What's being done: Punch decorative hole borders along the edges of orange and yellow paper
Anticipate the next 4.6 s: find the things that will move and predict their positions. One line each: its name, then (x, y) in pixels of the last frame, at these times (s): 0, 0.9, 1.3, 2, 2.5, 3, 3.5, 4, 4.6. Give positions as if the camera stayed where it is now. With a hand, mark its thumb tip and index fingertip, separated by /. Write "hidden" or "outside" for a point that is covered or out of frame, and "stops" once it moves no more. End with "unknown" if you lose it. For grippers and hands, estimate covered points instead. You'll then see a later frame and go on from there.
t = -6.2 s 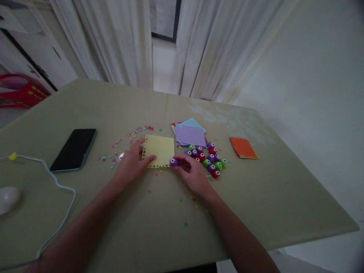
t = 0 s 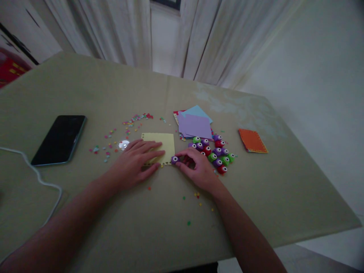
right hand: (176, 162)/(174, 157) (176, 163)/(175, 158) (176, 163)/(175, 158) (177, 164)/(175, 156) (175, 159)/(177, 157) (175, 159)/(178, 157) (173, 160)/(180, 159) (175, 160)/(183, 158) (174, 161)/(184, 159)

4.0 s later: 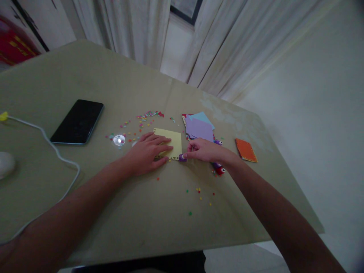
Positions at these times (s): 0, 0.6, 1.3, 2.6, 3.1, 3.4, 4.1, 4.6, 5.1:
yellow paper sheet with punched border: (168, 145) (168, 145) (168, 145) (167, 144) (167, 145) (165, 145) (164, 168) (182, 202) (184, 202)
small purple craft punch: (183, 158) (182, 158) (182, 157) (187, 158) (189, 149) (186, 151) (194, 151) (202, 156) hidden
bunch of colorful craft punches: (216, 155) (216, 155) (216, 155) (216, 155) (216, 155) (216, 155) (216, 155) (213, 150) (209, 154)
left hand: (168, 158)/(173, 150) (167, 157)/(173, 150) (168, 157)/(173, 150) (167, 157)/(172, 149) (168, 157)/(172, 148) (166, 152)/(170, 147) (169, 171)/(174, 164) (185, 194)/(192, 200) (206, 171)/(213, 148)
right hand: (182, 157)/(189, 156) (181, 157)/(189, 157) (181, 157)/(190, 158) (189, 157)/(188, 155) (185, 151)/(186, 150) (182, 152)/(184, 151) (191, 150)/(193, 147) (223, 140)/(223, 138) (222, 144)/(217, 138)

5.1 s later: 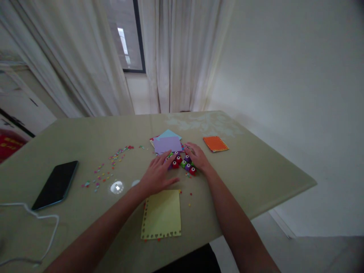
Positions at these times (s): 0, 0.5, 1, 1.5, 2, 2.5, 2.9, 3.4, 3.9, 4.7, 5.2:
bunch of colorful craft punches: (181, 162) (188, 162) (187, 165) (172, 170) (148, 171) (140, 173) (143, 169) (142, 171) (141, 172) (131, 166) (124, 169)
left hand: (177, 177)/(176, 155) (196, 173)/(187, 152) (197, 174)/(189, 154) (181, 179)/(174, 159) (159, 176)/(151, 159) (152, 178)/(144, 161) (146, 180)/(136, 161) (146, 180)/(136, 160) (147, 179)/(136, 159) (138, 173)/(125, 159) (168, 212)/(172, 192)
right hand: (184, 148)/(182, 145) (187, 145)/(183, 150) (185, 149)/(183, 150) (170, 155)/(167, 157) (145, 157)/(144, 162) (134, 158)/(134, 161) (147, 146)/(139, 154) (138, 158)/(141, 160) (138, 155)/(136, 157) (131, 148)/(128, 148) (144, 168)/(143, 166)

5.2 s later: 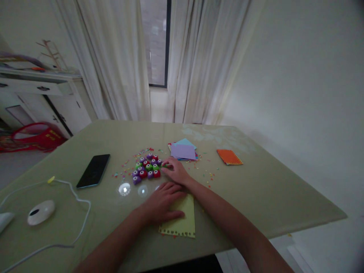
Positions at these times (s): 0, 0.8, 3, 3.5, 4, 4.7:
yellow paper sheet with punched border: (178, 214) (168, 193) (167, 188) (169, 188) (168, 188) (165, 182)
small green craft punch: (164, 165) (173, 167) (183, 177) (183, 177) (183, 177) (183, 174)
left hand: (184, 213)/(188, 195) (172, 191)/(173, 178) (169, 185)/(171, 177) (169, 185)/(172, 178) (170, 186)/(171, 178) (169, 187)/(169, 173)

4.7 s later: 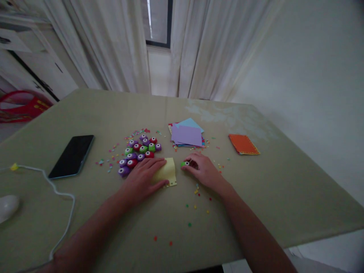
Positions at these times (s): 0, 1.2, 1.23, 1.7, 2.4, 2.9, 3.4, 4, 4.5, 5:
small green craft punch: (185, 165) (182, 170) (182, 169) (182, 170) (181, 168) (182, 169) (178, 174) stops
right hand: (182, 167)/(184, 164) (185, 175)/(184, 170) (185, 175)/(184, 170) (184, 175)/(186, 170) (183, 174)/(185, 169) (183, 174)/(185, 170) (180, 178)/(180, 173) (181, 178)/(179, 173) (181, 179)/(180, 172) (179, 171)/(181, 171)

